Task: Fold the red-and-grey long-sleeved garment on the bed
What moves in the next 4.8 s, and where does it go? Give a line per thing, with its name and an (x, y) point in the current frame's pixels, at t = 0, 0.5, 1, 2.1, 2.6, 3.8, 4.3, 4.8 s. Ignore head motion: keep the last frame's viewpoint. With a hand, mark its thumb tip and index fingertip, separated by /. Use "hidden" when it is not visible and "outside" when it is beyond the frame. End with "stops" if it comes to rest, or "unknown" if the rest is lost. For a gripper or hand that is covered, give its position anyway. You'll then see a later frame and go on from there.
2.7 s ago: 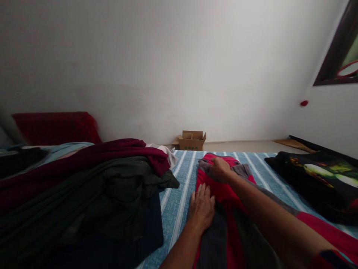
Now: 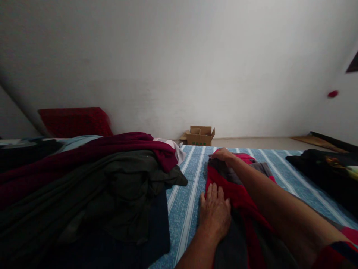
red-and-grey long-sleeved garment: (255, 217) (261, 220) (262, 221) (261, 219) (256, 225) (251, 223) (256, 227) (261, 233)
left hand: (228, 199)/(222, 188) (229, 199)/(223, 188) (229, 200)/(223, 187) (220, 197)/(221, 196) (215, 191)/(210, 186) (206, 200)/(200, 191) (207, 210)/(199, 200) (218, 261)/outside

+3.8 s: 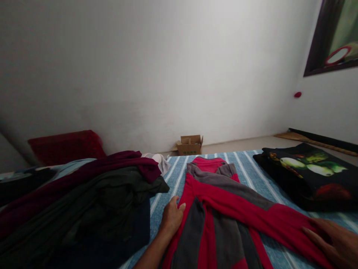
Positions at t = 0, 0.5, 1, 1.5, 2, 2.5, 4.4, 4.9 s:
red-and-grey long-sleeved garment: (223, 218) (225, 221) (226, 227) (227, 231) (227, 231) (227, 234) hidden (230, 260)
left hand: (183, 203)/(179, 197) (181, 211)/(177, 204) (179, 242)/(175, 254) outside outside outside unknown

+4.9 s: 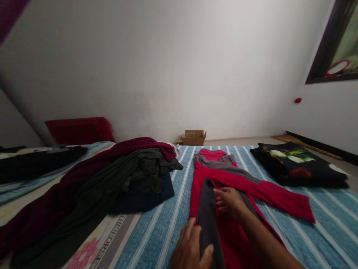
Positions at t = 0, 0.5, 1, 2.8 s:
red-and-grey long-sleeved garment: (228, 197) (226, 193) (226, 191) (225, 188)
left hand: (206, 245)/(204, 224) (222, 240)/(214, 212) (213, 227)/(216, 216) (208, 194)/(204, 185)
right hand: (214, 189)/(216, 191) (207, 177)/(205, 180) (205, 172)/(201, 172) unknown

